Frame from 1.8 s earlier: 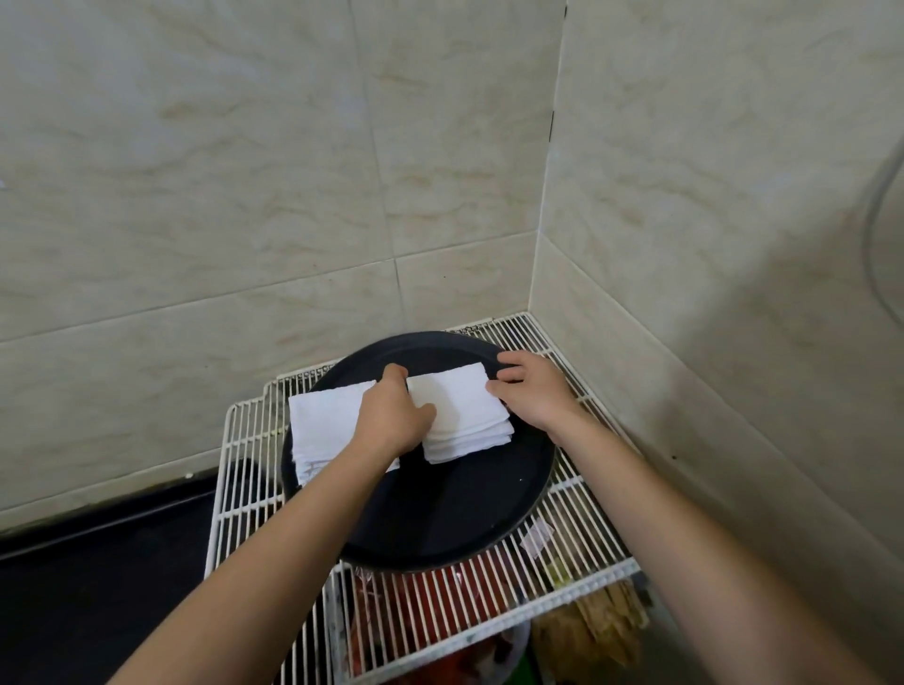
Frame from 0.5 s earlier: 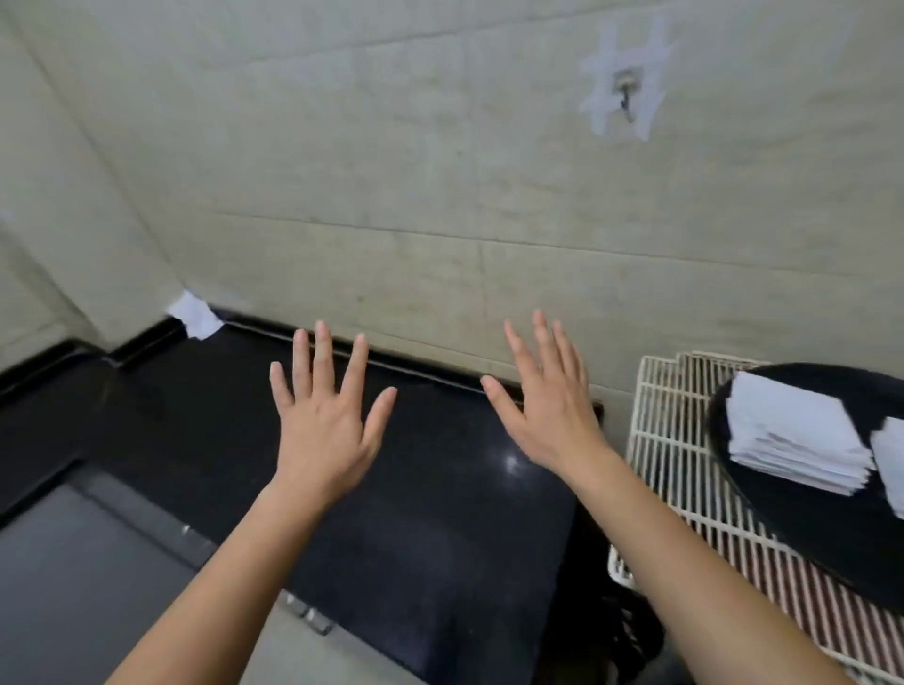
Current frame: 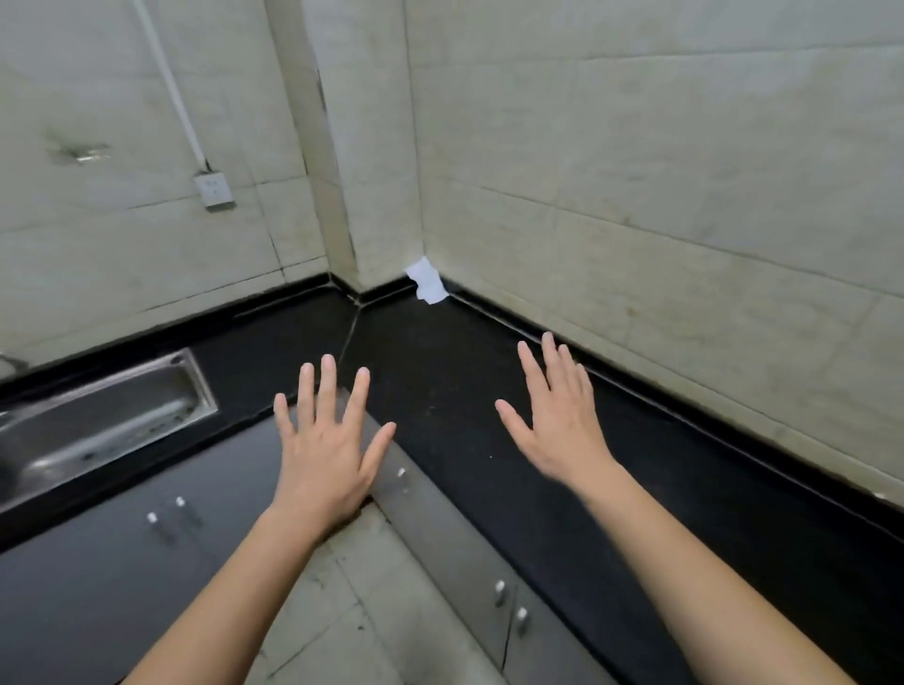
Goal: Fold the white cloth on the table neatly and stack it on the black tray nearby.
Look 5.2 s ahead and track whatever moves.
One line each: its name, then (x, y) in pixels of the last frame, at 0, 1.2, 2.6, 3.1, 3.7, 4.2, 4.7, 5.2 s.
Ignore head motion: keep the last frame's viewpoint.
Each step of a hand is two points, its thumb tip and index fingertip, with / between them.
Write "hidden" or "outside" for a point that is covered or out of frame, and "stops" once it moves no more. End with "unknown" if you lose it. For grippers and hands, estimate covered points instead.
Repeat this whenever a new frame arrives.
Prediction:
white square cloth: (427, 281) (427, 281) (412, 308) (410, 315) (408, 304) (404, 335) (389, 374) (396, 361)
left hand: (383, 422)/(356, 373) (365, 277)/(358, 256) (386, 321)/(397, 307) (386, 310)/(390, 304) (384, 272)/(384, 271) (363, 339)/(366, 339) (332, 393)/(336, 386) (364, 352)/(367, 349)
right hand: (503, 400)/(527, 343) (412, 284)/(428, 265) (411, 325)/(412, 327) (420, 313)/(419, 310) (439, 278)/(441, 284) (417, 346)/(421, 357) (399, 416)/(401, 410) (421, 360)/(422, 359)

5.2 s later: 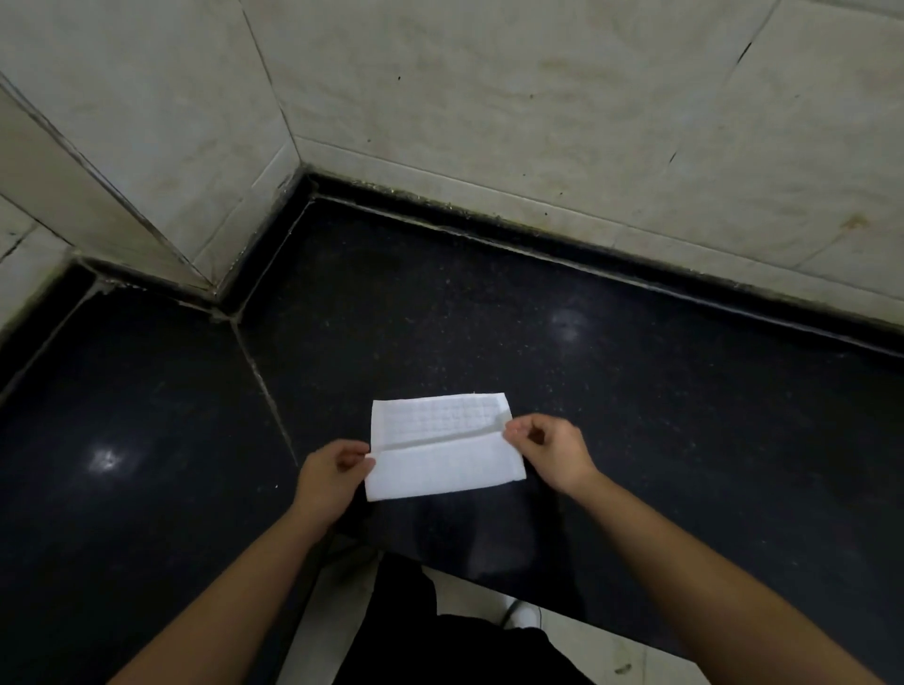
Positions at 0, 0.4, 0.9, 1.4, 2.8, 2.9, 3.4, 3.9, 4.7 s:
white square cloth: (444, 445) (437, 424) (426, 418) (428, 420) (434, 418) (439, 416) (447, 433) (442, 434) (391, 423)
left hand: (371, 462)/(369, 450) (372, 405)/(374, 400) (377, 408)/(368, 387) (394, 447)/(380, 406) (396, 434)/(390, 400) (395, 432)/(389, 401) (477, 398)/(519, 386) (485, 396)/(511, 400) (339, 413)/(370, 406)
right hand: (507, 436)/(507, 433) (503, 390)/(500, 390) (490, 405)/(495, 384) (459, 435)/(480, 397) (472, 432)/(492, 395) (489, 428)/(511, 393) (507, 450)/(518, 448) (502, 452)/(510, 446) (373, 462)/(371, 456)

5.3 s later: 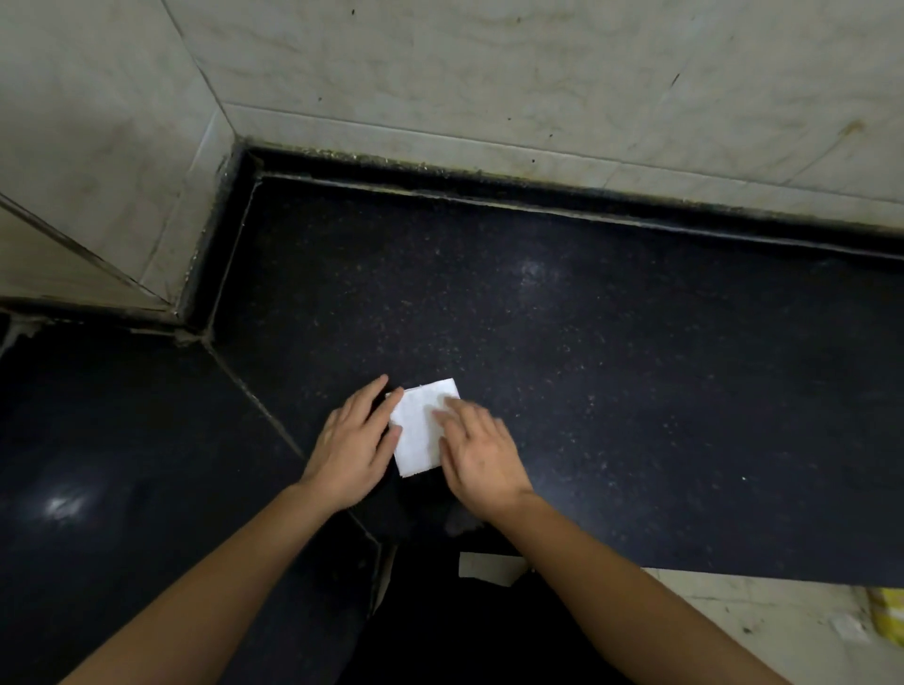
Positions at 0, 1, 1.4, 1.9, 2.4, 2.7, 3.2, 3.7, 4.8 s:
white square cloth: (428, 427) (433, 428) (437, 427) (429, 441) (447, 404) (476, 381) (719, 409) outside outside
left hand: (396, 427)/(397, 390) (415, 461)/(392, 404) (422, 411)/(414, 378) (435, 388)/(469, 383) (451, 365)/(457, 365) (457, 348)/(462, 348) (711, 363)/(707, 373) outside outside
right hand: (444, 440)/(441, 412) (453, 442)/(467, 384) (471, 436)/(480, 422) (469, 443)/(475, 437) (456, 391)/(451, 395) (503, 371)/(496, 371) (804, 419)/(776, 432) outside outside

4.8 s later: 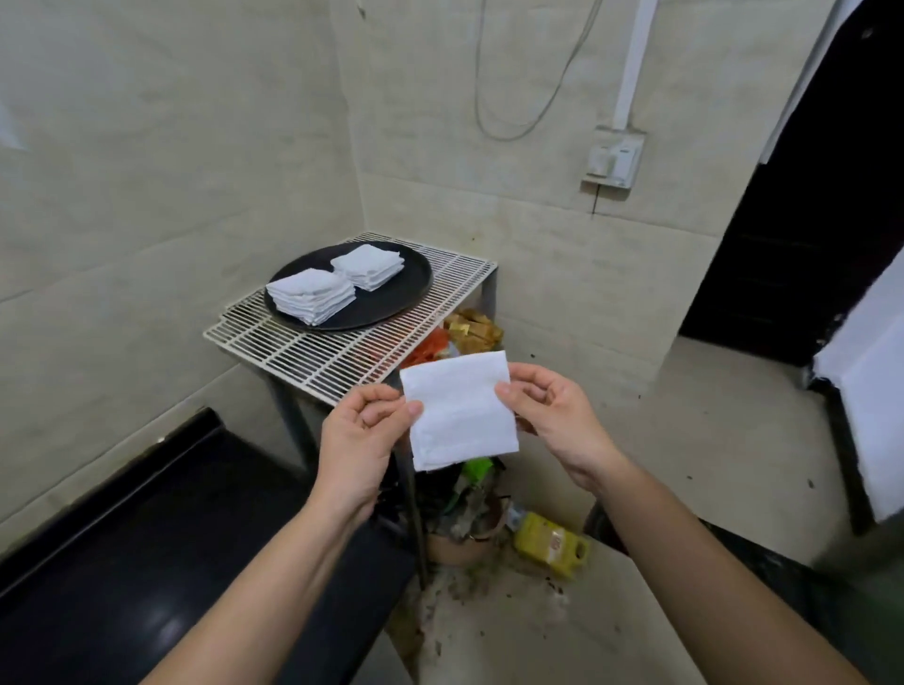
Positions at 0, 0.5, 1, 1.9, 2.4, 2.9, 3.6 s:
white square cloth: (459, 411) (442, 296) (398, 260) (363, 259) stops
left hand: (418, 409)/(399, 400) (419, 293)/(416, 282) (382, 265)/(373, 249) (352, 265)/(340, 264) (358, 269)/(350, 272) (365, 256)/(340, 251) (309, 276)/(293, 279)
right hand: (502, 392)/(495, 377) (464, 281)/(459, 275) (418, 251)/(405, 233) (385, 246)/(378, 239) (389, 249)/(382, 243) (381, 250)/(372, 241) (382, 241)/(384, 238)

